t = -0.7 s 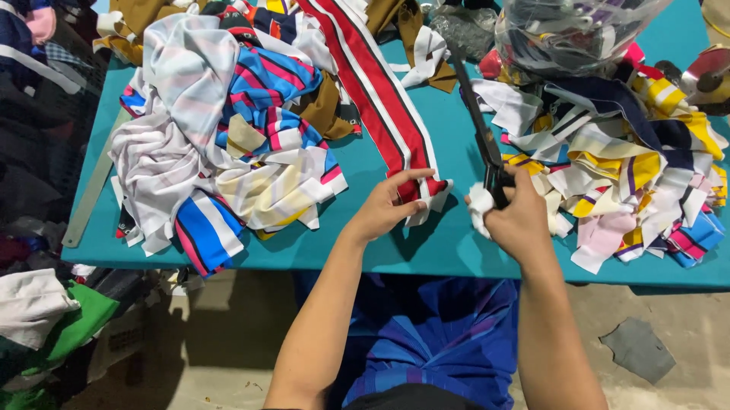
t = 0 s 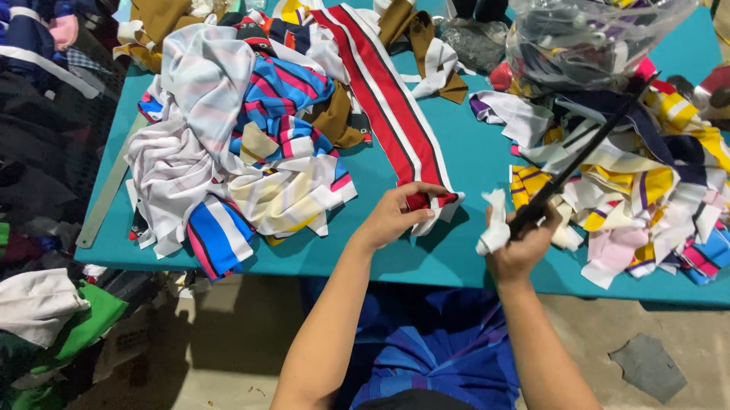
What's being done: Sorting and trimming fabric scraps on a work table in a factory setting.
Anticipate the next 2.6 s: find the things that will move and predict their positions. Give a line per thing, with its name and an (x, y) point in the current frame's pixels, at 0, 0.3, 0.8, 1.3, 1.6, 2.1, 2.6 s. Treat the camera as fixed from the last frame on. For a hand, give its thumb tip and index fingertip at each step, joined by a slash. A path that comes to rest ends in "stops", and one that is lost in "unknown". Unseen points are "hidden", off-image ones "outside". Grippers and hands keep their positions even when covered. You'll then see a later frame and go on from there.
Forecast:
large black scissors with cloth-wrapped handle: (558, 182) (516, 181) (471, 170) (482, 152) (453, 155) (469, 154) (463, 159)
left hand: (434, 215)/(444, 192) (431, 208)/(443, 198) (431, 197)/(447, 191) (414, 195)/(438, 195) (426, 199)/(441, 185) (426, 199)/(447, 186) (432, 191)/(445, 173)
right hand: (491, 210)/(535, 202) (485, 225)/(509, 199) (452, 216)/(472, 198) (463, 210)/(484, 180) (455, 207)/(472, 181) stops

